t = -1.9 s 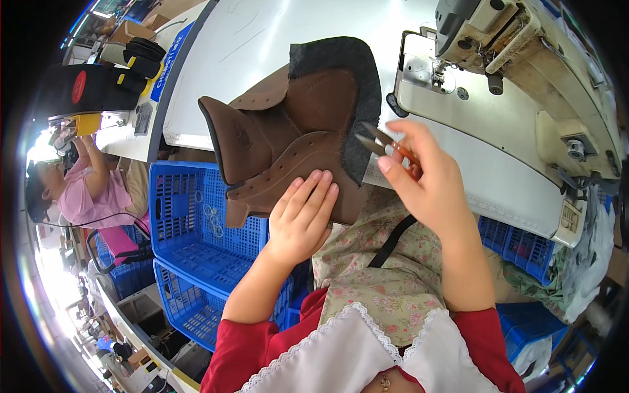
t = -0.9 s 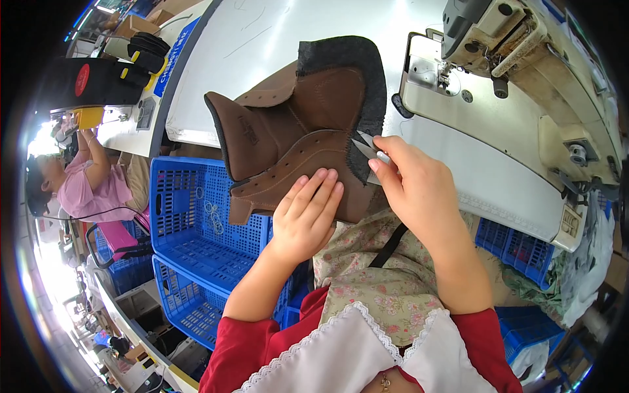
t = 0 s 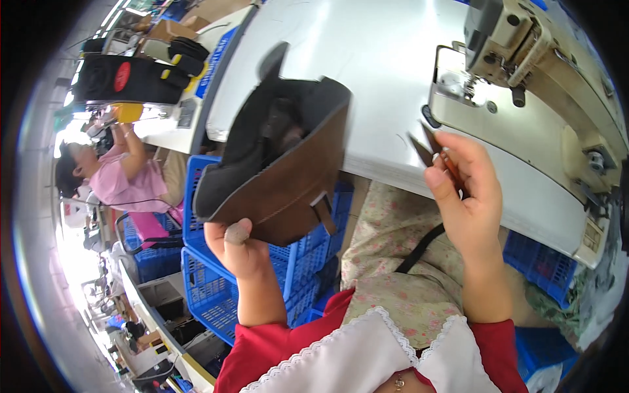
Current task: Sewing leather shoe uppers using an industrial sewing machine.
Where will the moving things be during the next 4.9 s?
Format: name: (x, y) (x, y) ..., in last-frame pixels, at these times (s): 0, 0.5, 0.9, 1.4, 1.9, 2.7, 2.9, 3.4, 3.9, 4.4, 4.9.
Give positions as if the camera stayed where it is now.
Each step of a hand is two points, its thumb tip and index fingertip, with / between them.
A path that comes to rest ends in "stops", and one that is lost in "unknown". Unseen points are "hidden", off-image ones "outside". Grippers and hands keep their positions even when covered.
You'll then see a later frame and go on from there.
brown leather shoe upper: (280, 162) (309, 201) (328, 210) (247, 228) (274, 216) stops
orange thread snips: (439, 160) (370, 155) (368, 178) (456, 137) (412, 78) (301, 297) (285, 325) (290, 327) (336, 297) (426, 221) (548, 231)
brown leather shoe upper: hidden hidden hidden hidden (355, 343) (378, 324) (377, 318) (387, 318) (333, 355) (228, 351) (341, 175)
left hand: (247, 228)/(223, 188) (235, 254)/(234, 203) (242, 253)/(254, 203) (211, 278)/(195, 250) (309, 357)/(312, 354) (376, 305)/(377, 305) (381, 310)/(378, 311) (394, 303)/(393, 309) (324, 358)/(329, 360) (216, 357)/(218, 352) (231, 193)/(239, 186)
right hand: (428, 169)/(439, 137) (382, 165)/(371, 139) (392, 185)/(379, 171) (449, 148)/(456, 116) (410, 87)/(408, 72) (279, 241)/(278, 234) (289, 320)/(290, 317) (293, 330)/(296, 325) (297, 325)/(298, 322) (418, 230)/(406, 217) (543, 228)/(544, 216)

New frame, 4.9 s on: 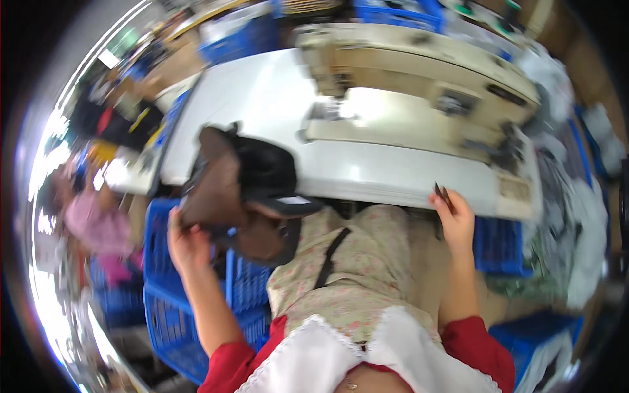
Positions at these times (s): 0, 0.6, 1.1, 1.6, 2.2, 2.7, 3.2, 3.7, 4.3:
orange thread snips: (446, 199) (512, 189) stops
brown leather shoe upper: (244, 192) (261, 174) (253, 152) (266, 210) (248, 222) (266, 263) (282, 264) (294, 268) (304, 270)
left hand: (175, 208)/(180, 204) (196, 196)/(204, 190) (208, 201)/(212, 191) (221, 213)/(251, 211) (216, 236)/(266, 183) (276, 273)/(319, 246) (276, 238)/(269, 245) (318, 236)/(302, 232) (330, 245)/(300, 241)
right hand: (440, 199)/(438, 190) (513, 195)/(512, 181) (330, 170)/(324, 175) (310, 184)/(301, 170) (299, 245)/(273, 209) (300, 309)/(299, 301) (310, 275)/(299, 267) (310, 244)/(293, 238) (307, 254)/(305, 252)

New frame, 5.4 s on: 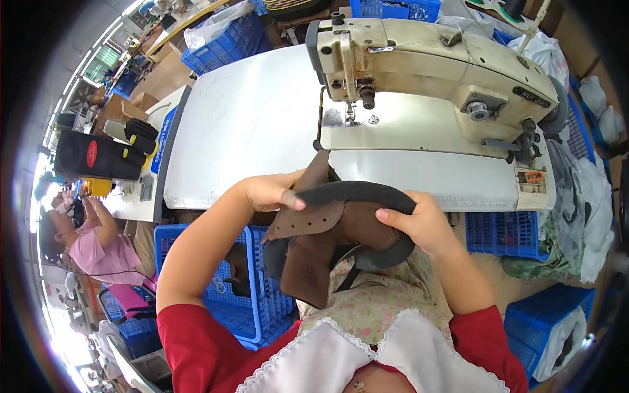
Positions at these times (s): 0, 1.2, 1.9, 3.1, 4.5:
brown leather shoe upper: (329, 231) (328, 185) (330, 183) (329, 184) (335, 186)
left hand: (312, 196)/(335, 180) (338, 148)/(320, 140) (334, 140)/(311, 129) (332, 130)/(319, 122) (341, 140)/(327, 131)
right hand: (379, 211)/(376, 207) (354, 147)/(373, 152) (359, 138)/(360, 131) (362, 140)/(363, 136) (367, 145)/(370, 143)

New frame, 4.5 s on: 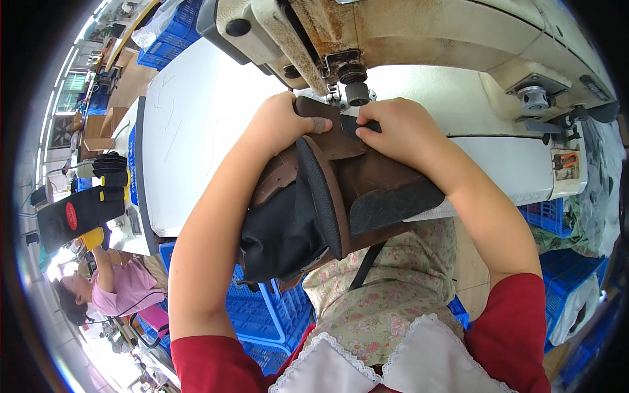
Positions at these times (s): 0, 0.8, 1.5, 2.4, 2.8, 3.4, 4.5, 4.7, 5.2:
brown leather shoe upper: (329, 192) (327, 184) (325, 181) (326, 179) (327, 181) (326, 181) (316, 182) (317, 183) (318, 177)
left hand: (326, 129)/(306, 115) (325, 116)/(311, 104) (329, 109)/(312, 94) (327, 108)/(315, 94) (329, 107)/(320, 96) (326, 104)/(317, 100) (328, 98)/(310, 94) (329, 96)/(313, 91) (319, 102)/(313, 100)
right hand: (363, 132)/(367, 125) (362, 115)/(364, 109) (359, 108)/(362, 102) (355, 111)/(361, 99) (355, 111)/(360, 101) (355, 107)/(361, 100) (352, 107)/(353, 98) (354, 104)/(355, 98) (351, 109)/(355, 94)

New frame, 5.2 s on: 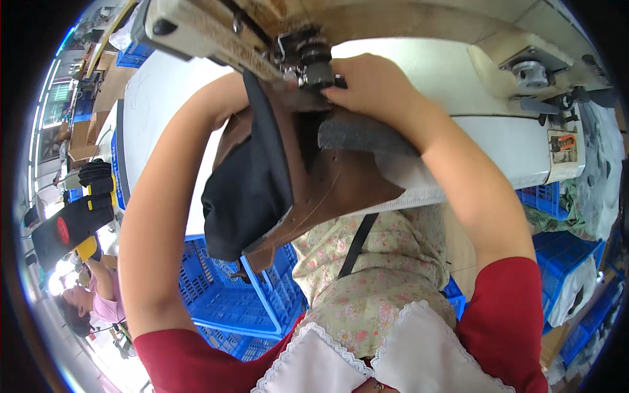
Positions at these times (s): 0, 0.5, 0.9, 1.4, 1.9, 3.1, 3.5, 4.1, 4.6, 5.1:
brown leather shoe upper: (295, 167) (297, 172) (298, 168) (301, 161) (300, 152) (261, 138) (242, 137) (243, 129) (238, 132) (237, 130)
left hand: (290, 89)/(286, 87) (297, 127)/(277, 102) (294, 121)/(275, 89) (300, 108)/(294, 78) (297, 97)/(300, 81) (170, 141)/(170, 141) (318, 153)/(317, 119) (308, 146)/(313, 124) (301, 156)/(309, 130) (301, 154)/(309, 129)
right hand: (325, 94)/(330, 77) (331, 93)/(334, 92) (334, 100)/(333, 95) (334, 85)/(333, 81) (335, 83)/(338, 79) (345, 118)/(341, 102) (342, 145)/(334, 117) (345, 103)/(327, 87) (344, 112)/(330, 94) (342, 114)/(325, 96)

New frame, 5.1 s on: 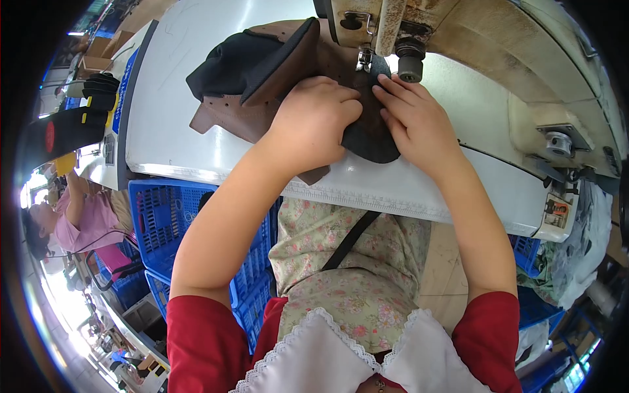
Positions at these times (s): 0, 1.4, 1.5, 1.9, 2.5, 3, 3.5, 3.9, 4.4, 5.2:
brown leather shoe upper: (280, 86) (284, 54) (284, 50) (276, 43) (286, 43) (284, 42) (285, 35) (280, 38) (269, 45) (271, 44)
sewing machine handwheel: hidden hidden hidden hidden hidden hidden hidden (616, 177) (608, 162) (611, 164)
left hand: (335, 134)/(352, 114) (322, 99)/(337, 86) (322, 98)/(335, 83) (323, 89)/(335, 75) (323, 91)/(332, 79) (322, 93)/(335, 79) (327, 90)/(337, 79) (319, 89)/(335, 78) (315, 94)/(329, 80) (316, 92)/(328, 79)
right hand: (386, 112)/(377, 90) (377, 108)/(374, 87) (376, 107)/(374, 87) (374, 103)/(374, 85) (371, 107)/(372, 90) (370, 111)/(370, 89) (384, 128)/(386, 111) (620, 203)/(622, 196) (617, 168)/(618, 165) (609, 178)/(603, 174)

